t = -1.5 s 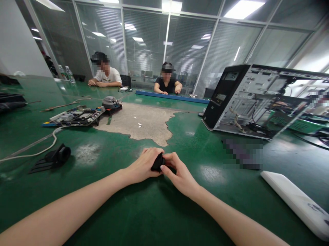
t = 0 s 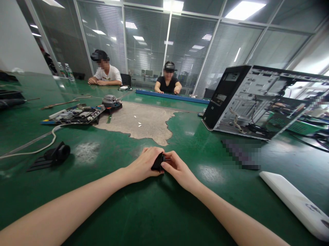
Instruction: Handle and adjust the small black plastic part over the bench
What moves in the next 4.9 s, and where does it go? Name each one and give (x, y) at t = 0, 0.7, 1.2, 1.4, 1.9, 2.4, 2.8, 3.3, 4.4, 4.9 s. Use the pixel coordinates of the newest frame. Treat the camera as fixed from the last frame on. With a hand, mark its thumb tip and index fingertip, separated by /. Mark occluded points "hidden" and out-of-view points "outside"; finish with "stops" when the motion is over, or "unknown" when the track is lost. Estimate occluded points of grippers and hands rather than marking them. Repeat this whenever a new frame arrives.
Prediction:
black plastic ring nut: (162, 161) (163, 161) (163, 161) (163, 162) (164, 161) (163, 161) (163, 162) (163, 162) (172, 157) (162, 161)
right hand: (163, 165)/(163, 158) (163, 167)/(165, 160) (163, 164)/(164, 158) (164, 164)/(166, 159) (163, 167)/(165, 159) (163, 164)/(164, 158) (163, 161)/(165, 157) (164, 165)/(167, 160) (171, 157)/(174, 151) (159, 165)/(163, 159)

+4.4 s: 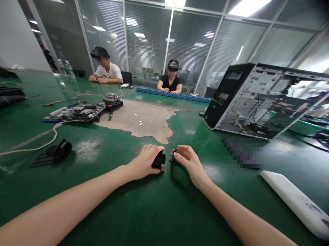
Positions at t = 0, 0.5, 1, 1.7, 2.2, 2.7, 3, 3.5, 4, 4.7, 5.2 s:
black plastic ring nut: (174, 155) (163, 159) stops
right hand: (172, 155)/(176, 149) (161, 163)/(165, 157) (164, 157)/(163, 157) (165, 159)/(163, 157) (164, 159)/(164, 155) (165, 162)/(163, 158) (164, 164)/(161, 157) (164, 163)/(163, 154) (164, 161)/(164, 156) stops

